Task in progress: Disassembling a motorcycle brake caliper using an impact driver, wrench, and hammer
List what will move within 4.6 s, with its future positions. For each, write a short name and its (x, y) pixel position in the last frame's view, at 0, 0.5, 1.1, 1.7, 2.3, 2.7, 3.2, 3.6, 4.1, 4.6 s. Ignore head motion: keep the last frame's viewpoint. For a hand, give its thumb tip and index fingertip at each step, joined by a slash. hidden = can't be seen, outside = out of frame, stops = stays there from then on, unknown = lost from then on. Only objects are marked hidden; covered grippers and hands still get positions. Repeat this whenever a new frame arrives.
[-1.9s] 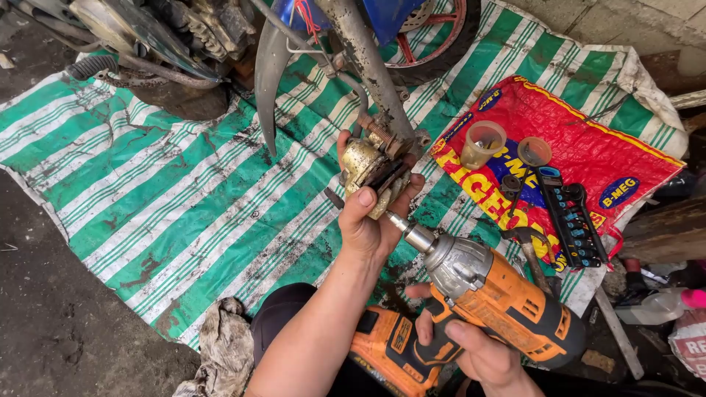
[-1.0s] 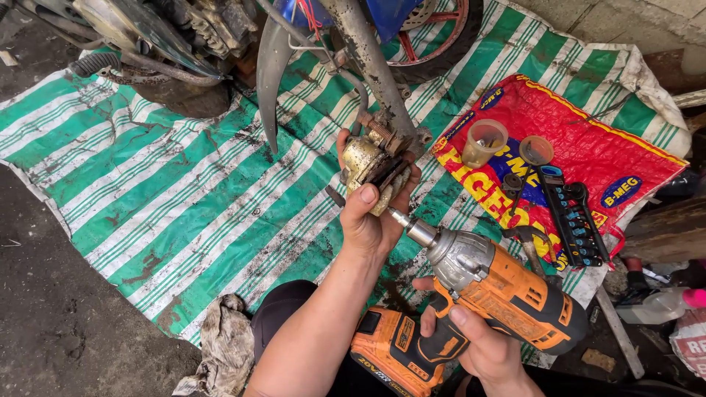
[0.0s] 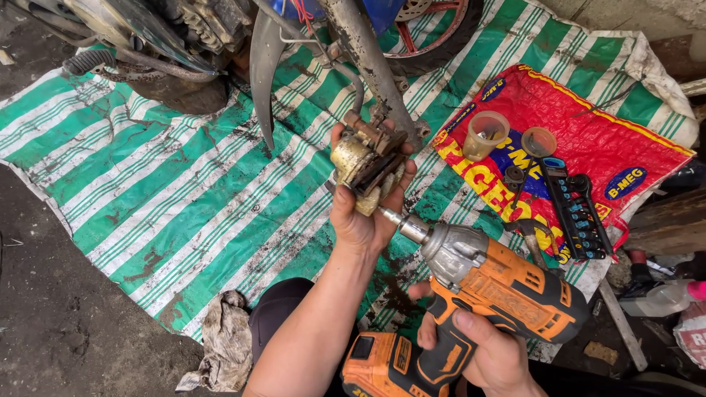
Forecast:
gold brake caliper: (366, 162) (370, 168) (366, 169) (367, 168) (361, 172) (365, 169) (338, 164) (324, 167) (322, 166) (359, 180)
orange impact driver: (483, 296) (466, 292) (462, 290) (473, 290) (465, 297) (466, 300) (486, 261) (504, 329) (487, 332) (486, 332)
left hand: (347, 193)/(342, 124) (343, 179)/(378, 132) (341, 179)/(357, 126) (342, 177)/(367, 129) (334, 180)/(358, 129) (339, 176)/(359, 125) (302, 165)/(337, 127) (284, 161)/(319, 124) (282, 161)/(320, 123) (304, 170)/(362, 136)
right hand: (459, 317)/(448, 266) (443, 306)/(438, 281) (439, 307)/(417, 286) (455, 305)/(429, 271) (433, 319)/(415, 286) (436, 320)/(424, 291) (481, 290)/(490, 244) (507, 334)/(517, 326) (496, 353)/(501, 348) (512, 298)/(521, 294)

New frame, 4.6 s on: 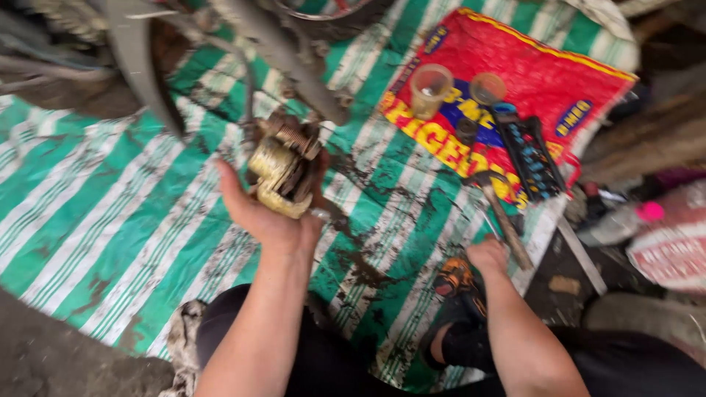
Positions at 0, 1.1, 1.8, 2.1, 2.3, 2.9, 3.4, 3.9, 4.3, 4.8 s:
gold brake caliper: (284, 165) (311, 155) (336, 137) (334, 136) (331, 120) (343, 110) (343, 95) stops
steel open-end wrench: (489, 224) (480, 215) (485, 221) (474, 204) (419, 180) (396, 182) (407, 176) (386, 156) (406, 154) (398, 160)
left hand: (216, 164)/(277, 115) (281, 146)/(293, 132) (295, 125)/(320, 112) (319, 140)/(311, 114) (313, 128)/(301, 107) (326, 105)/(296, 111) (312, 102)/(329, 100) (310, 103)/(331, 98) (311, 99)/(327, 99) (306, 102)/(323, 101)
right hand: (477, 249)/(485, 243) (495, 213)/(497, 212) (491, 237)/(491, 243) (466, 218)/(472, 222) (411, 205)/(416, 191) (382, 206)/(375, 193) (390, 201)/(380, 173) (379, 181)/(365, 161) (396, 186)/(373, 168) (391, 186)/(363, 166)

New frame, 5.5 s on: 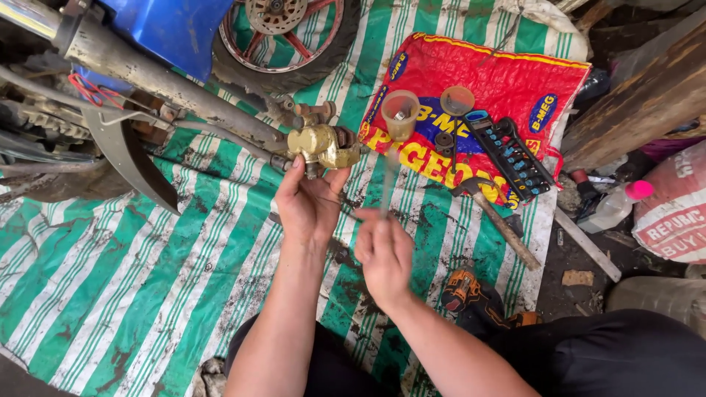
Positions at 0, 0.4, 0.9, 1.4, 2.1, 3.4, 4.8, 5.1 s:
steel open-end wrench: (387, 193) (410, 228) (390, 197) (381, 187) (366, 194) (363, 188) (366, 198) (366, 196)
right hand: (376, 215)/(346, 208) (395, 243)/(363, 230) (386, 225)/(353, 230) (377, 217)/(351, 220) (371, 216)/(340, 222) (371, 209)/(352, 233) (381, 223)/(363, 246) (372, 214)/(353, 240)

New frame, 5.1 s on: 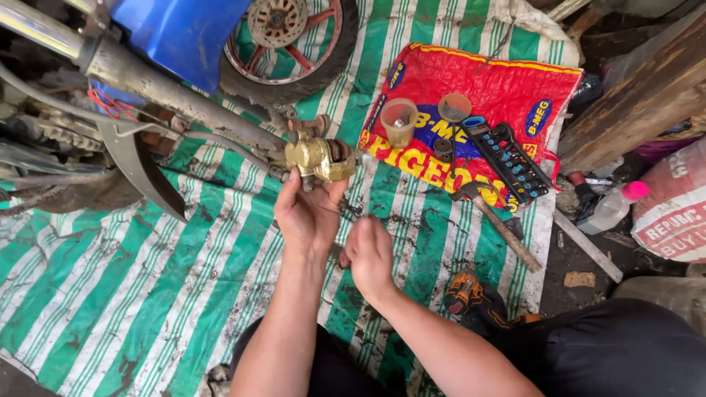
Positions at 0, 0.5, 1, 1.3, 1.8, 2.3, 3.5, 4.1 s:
gold brake caliper: (318, 154) (315, 156) (317, 156) (317, 155) (317, 157) (317, 158) (252, 218) (279, 216)
steel open-end wrench: (366, 201) (368, 198) (365, 198) (390, 194) (392, 201) (377, 196) (350, 244) (330, 273)
left hand: (290, 170)/(306, 155) (286, 170)/(303, 156) (288, 172)/(304, 157) (290, 170)/(306, 154) (290, 171)/(305, 157) (290, 172)/(307, 157) (222, 214)/(271, 194) (246, 215)/(301, 193)
right hand: (373, 218)/(355, 244) (375, 214)/(357, 241) (370, 214)/(353, 237) (389, 223)/(364, 248) (390, 231)/(364, 255) (379, 220)/(357, 242) (364, 257)/(366, 278) (335, 288)/(328, 302)

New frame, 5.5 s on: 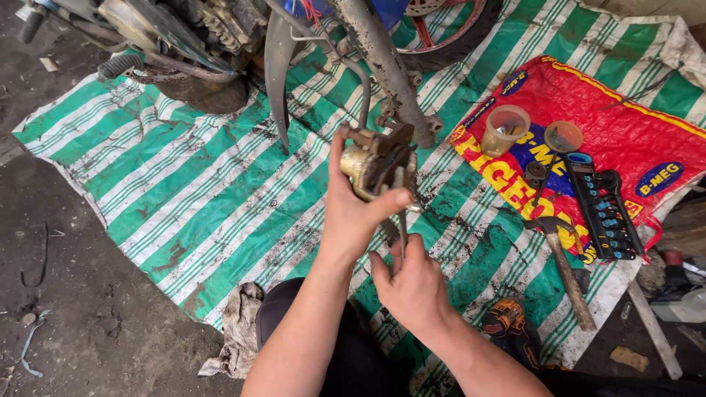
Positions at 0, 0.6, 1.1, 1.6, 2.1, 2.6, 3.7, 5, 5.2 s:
gold brake caliper: (377, 163) (363, 162) (364, 165) (361, 169) (348, 184) (349, 185) (337, 175) stops
steel open-end wrench: (403, 232) (392, 236) (386, 237) (400, 243) (384, 231) (384, 228) (445, 223) (444, 215) (381, 260)
left hand: (410, 201)/(344, 131) (373, 182)/(353, 145) (366, 188)/(355, 133) (355, 190)/(354, 137) (341, 195)/(339, 142) (339, 200)/(340, 147) (310, 181)/(328, 132) stops
right hand: (374, 260)/(398, 251) (386, 264)/(396, 257) (373, 269)/(383, 261) (401, 257)/(395, 255) (379, 235)/(390, 228) (391, 229)/(416, 233) (426, 253)/(415, 244) (430, 244)/(423, 233) (378, 296)/(365, 292)

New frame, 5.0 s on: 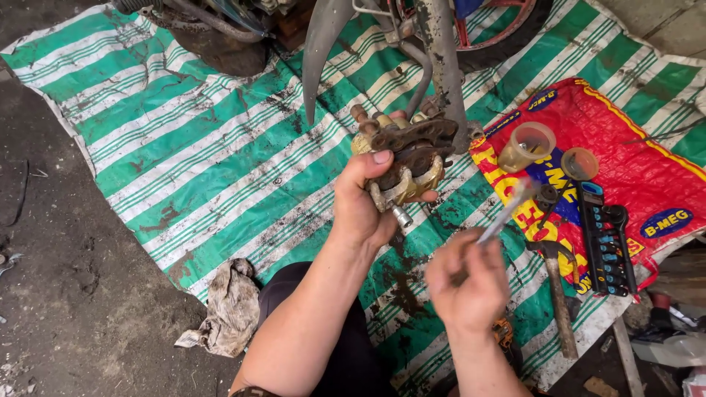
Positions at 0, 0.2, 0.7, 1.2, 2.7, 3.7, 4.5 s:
gold brake caliper: (404, 157) (404, 155) (407, 158) (411, 163) (430, 171) stops
steel open-end wrench: (496, 223) (419, 252) (483, 267) (353, 331) (520, 260) (554, 269) (498, 301)
left hand: (382, 160)/(402, 112) (382, 156)/(403, 113) (388, 159)/(405, 114) (394, 164)/(408, 119) (439, 188)/(428, 137) (440, 186)/(436, 132) (448, 192)/(439, 135)
right hand: (474, 248)/(471, 235) (407, 285)/(395, 278) (457, 281)/(441, 271) (375, 333)/(373, 327) (442, 245)/(450, 242) (513, 283)/(506, 273) (520, 320)/(519, 303)

